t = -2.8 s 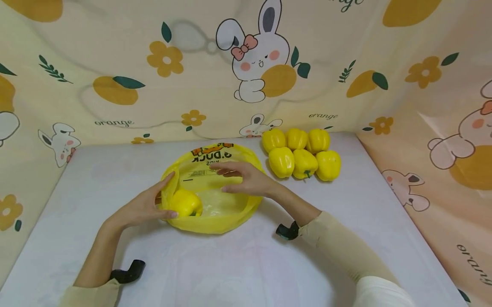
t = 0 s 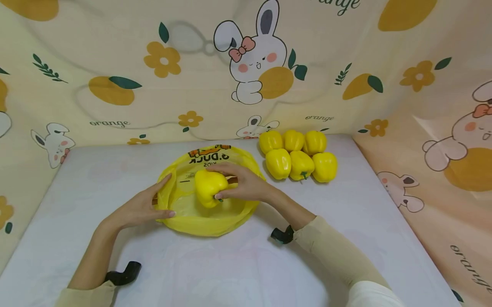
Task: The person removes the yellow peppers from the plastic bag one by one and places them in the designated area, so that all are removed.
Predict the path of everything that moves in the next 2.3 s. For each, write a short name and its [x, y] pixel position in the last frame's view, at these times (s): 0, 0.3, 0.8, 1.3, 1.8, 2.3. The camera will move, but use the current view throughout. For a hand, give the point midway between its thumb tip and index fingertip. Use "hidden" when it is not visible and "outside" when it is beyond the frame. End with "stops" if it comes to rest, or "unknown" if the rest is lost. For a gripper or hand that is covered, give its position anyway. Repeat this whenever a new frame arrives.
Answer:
yellow bell pepper: [211, 188] [223, 185] [241, 180] [261, 183] [280, 185] [287, 192]
right hand: [215, 182] [227, 180] [246, 176] [267, 181] [285, 183] [291, 189]

